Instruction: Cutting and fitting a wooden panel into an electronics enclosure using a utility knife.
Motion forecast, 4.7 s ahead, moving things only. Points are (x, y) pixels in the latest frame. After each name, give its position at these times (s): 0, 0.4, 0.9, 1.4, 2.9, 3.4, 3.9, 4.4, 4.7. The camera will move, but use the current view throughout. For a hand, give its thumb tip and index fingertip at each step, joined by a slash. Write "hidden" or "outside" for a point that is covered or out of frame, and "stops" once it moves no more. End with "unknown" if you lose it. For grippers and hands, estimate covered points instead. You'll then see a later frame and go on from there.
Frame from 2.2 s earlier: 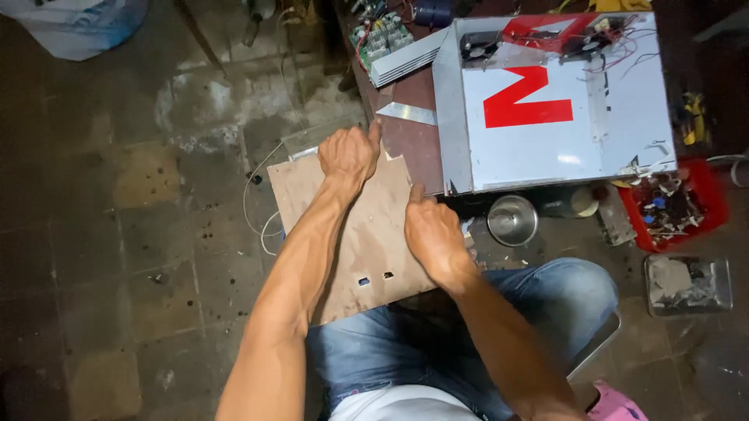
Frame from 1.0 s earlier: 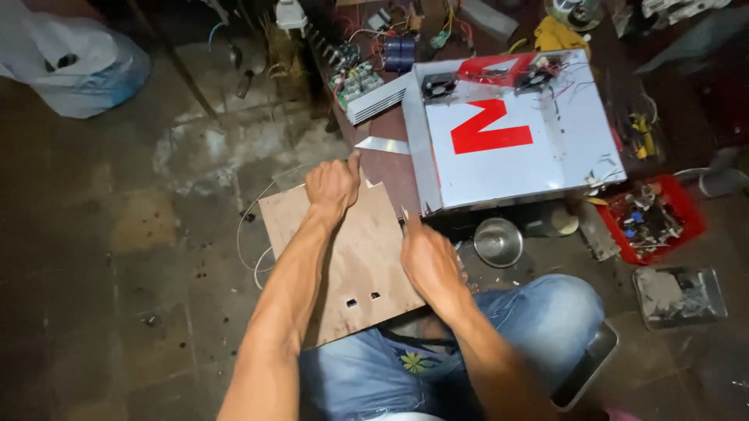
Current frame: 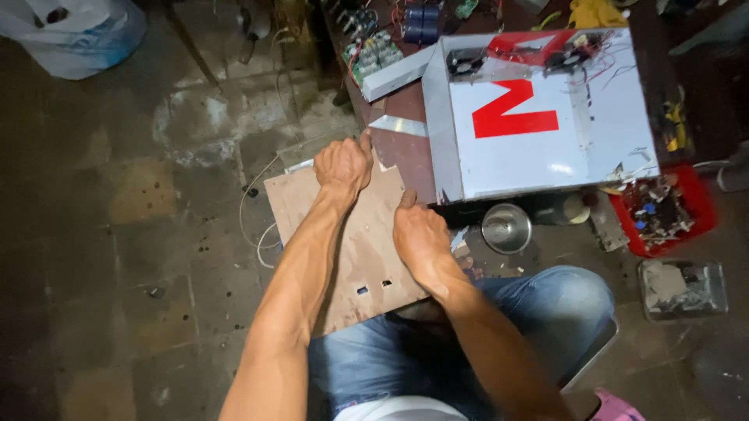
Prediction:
plywood panel with two small holes: (349, 242) (348, 241) (351, 238) (340, 278) hidden hidden hidden (363, 236) (365, 260)
yellow utility knife: (416, 224) (428, 258) (446, 307) (429, 243) (398, 148) stops
red-handled pliers: hidden hidden hidden (656, 107) (656, 107) (656, 107) (663, 102) (649, 235) (496, 274)
left hand: (369, 134)/(355, 162) (370, 135)/(353, 161) (373, 133)/(355, 161) (376, 161)/(354, 195) unknown
right hand: (408, 218)/(413, 201) (431, 284)/(436, 255) (454, 349)/(450, 358) (404, 229)/(405, 233) (636, 174)/(623, 177) (625, 89)/(630, 100) (671, 71)/(684, 76) (628, 240)/(629, 230) (506, 290)/(498, 249)

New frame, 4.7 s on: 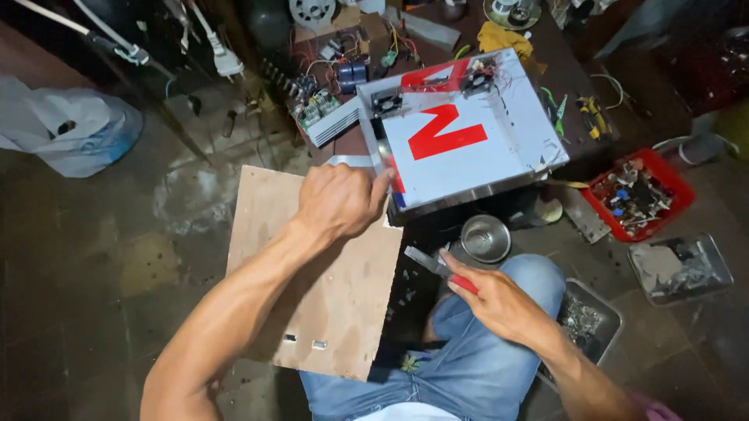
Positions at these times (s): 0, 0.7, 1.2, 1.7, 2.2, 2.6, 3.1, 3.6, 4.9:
plywood panel with two small holes: (314, 275) (317, 288) (313, 284) (326, 306) (306, 284) (306, 285) (310, 282) (327, 306) (321, 287)
red-handled pliers: (445, 272) (438, 286) (435, 276) (437, 287) (429, 284) (426, 285) (429, 287) (429, 303) (426, 309)
left hand: (390, 171)/(353, 200) (403, 196)/(367, 226) (393, 201)/(361, 226) (394, 200)/(361, 230) (379, 188)/(347, 218) (378, 190)/(348, 217) (373, 180)/(343, 214) (379, 185)/(352, 217) (364, 163)/(345, 200)
right hand: (452, 284)/(442, 250) (441, 296)/(434, 287) (446, 286)/(439, 278) (442, 291)/(425, 278) (441, 294)/(436, 287) (440, 292)/(431, 279) (444, 295)/(424, 278) (435, 299)/(413, 289) (439, 306)/(418, 300)

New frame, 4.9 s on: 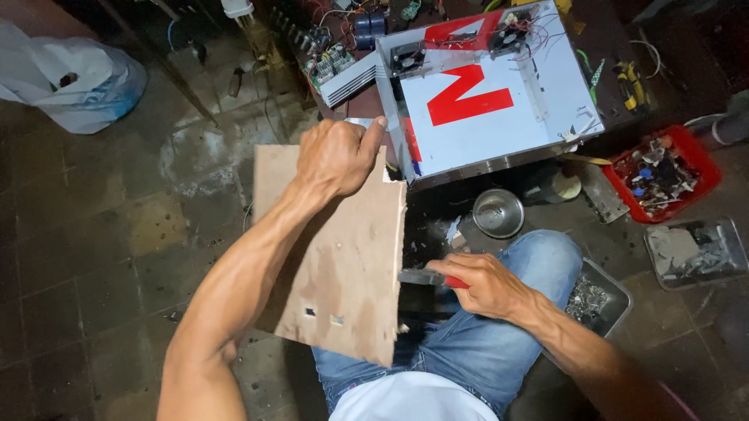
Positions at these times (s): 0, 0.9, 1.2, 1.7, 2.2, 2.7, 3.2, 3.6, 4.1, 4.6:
plywood panel with two small holes: (330, 251) (341, 245) (325, 222) (328, 215) (331, 218) (338, 226) (343, 237) (324, 229) (315, 244) (299, 239)
red-handled pliers: (437, 278) (439, 280) (441, 269) (442, 269) (444, 275) (447, 285) (442, 294) (441, 277) (448, 284) (618, 120)
left hand: (380, 122)/(357, 162) (380, 109)/(361, 149) (373, 97)/(353, 137) (390, 91)/(367, 132) (388, 92)/(365, 134) (381, 99)/(361, 139) (377, 101)/(362, 143) (352, 95)/(336, 144) (332, 109)/(319, 155) (284, 128)/(279, 170)
right hand: (449, 276)/(428, 270) (449, 271)/(421, 267) (461, 269)/(439, 256) (469, 269)/(444, 261) (465, 272)/(440, 262) (456, 279)/(422, 268) (446, 283)/(420, 277) (458, 278)/(433, 267) (453, 293)/(444, 298) (613, 114)/(615, 109)

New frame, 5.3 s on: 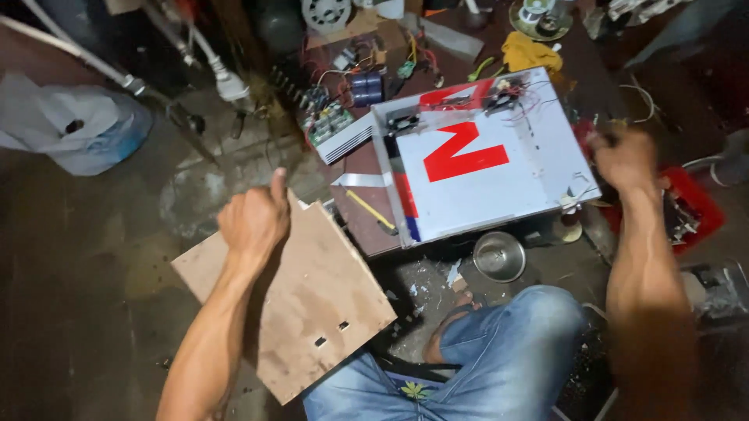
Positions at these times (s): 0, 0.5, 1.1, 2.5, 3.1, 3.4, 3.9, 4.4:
plywood panel with two small holes: (288, 297) (302, 291) (315, 279) (316, 281) (315, 279) (300, 309) (305, 355) (263, 339)
yellow utility knife: (369, 209) (354, 201) (364, 224) (374, 256) (415, 308) (387, 275) (376, 274) (360, 300)
left hand: (281, 171)/(271, 220) (312, 182)/(303, 210) (323, 176)/(318, 205) (316, 176)/(315, 201) (315, 175)/(318, 207) (324, 202)/(314, 229) (320, 232)/(310, 263) (327, 244)/(310, 264)
right hand: (589, 139)/(597, 131) (368, 224)/(364, 209) (362, 229)/(370, 229) (381, 276)/(384, 269) (417, 325)/(424, 324) (363, 276)/(378, 273) (351, 287)/(359, 291) (356, 305)/(370, 319)

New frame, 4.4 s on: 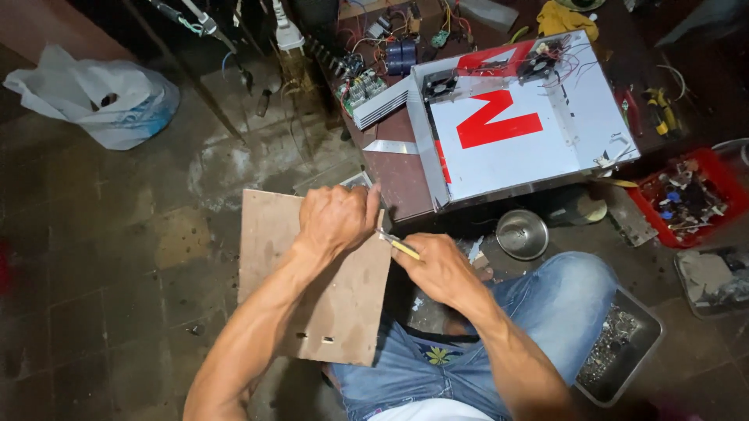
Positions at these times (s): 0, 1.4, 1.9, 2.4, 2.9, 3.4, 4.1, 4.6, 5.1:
plywood panel with two small holes: (314, 277) (343, 233) (360, 244) (426, 265) (534, 173) (541, 148) (514, 114) stops
yellow utility knife: (403, 248) (446, 264) (491, 287) (587, 258) (683, 229) (665, 176) (610, 140) (629, 122) (674, 145)
left hand: (376, 188)/(355, 212) (320, 113)/(325, 156) (331, 115)/(331, 154) (610, 277)/(575, 282) (485, 244)/(452, 194) (495, 207)/(464, 159) (466, 166)/(465, 161) (459, 185)/(460, 180) (453, 174)/(454, 187)
right hand: (397, 254)/(411, 266) (419, 263)/(422, 254) (464, 261)/(468, 263) (507, 268)/(507, 243) (660, 198)/(655, 203) (640, 151)/(650, 154) (591, 114)/(593, 128) (592, 147)/(601, 136) (637, 155)/(637, 146)

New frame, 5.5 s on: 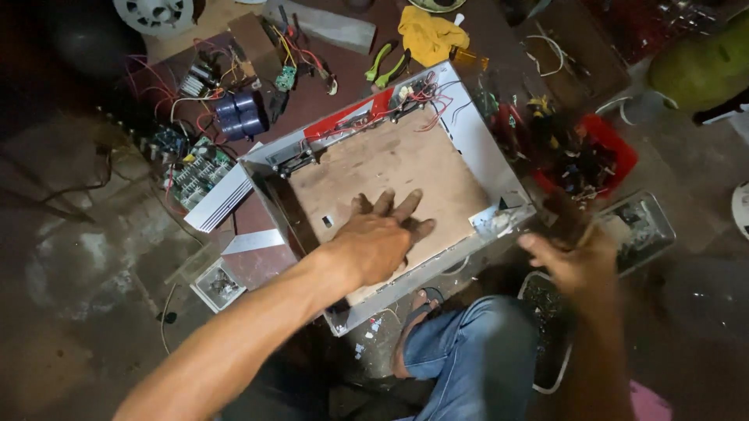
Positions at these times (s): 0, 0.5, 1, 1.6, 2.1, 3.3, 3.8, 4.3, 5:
yellow utility knife: (585, 234) hidden hidden hidden hidden (426, 248) (429, 252) (433, 257) (452, 251)
left hand: (373, 250)/(428, 228) (379, 260)/(436, 206) (388, 222)/(434, 203) (355, 251)/(426, 210) (346, 253)/(423, 210) (317, 315)/(307, 279) (324, 327)/(307, 276) (326, 328)/(309, 277) (362, 311)/(333, 256)
right hand: (526, 238)/(541, 247) (517, 243)/(527, 241) (501, 240)/(523, 213) (509, 232)/(527, 210) unknown

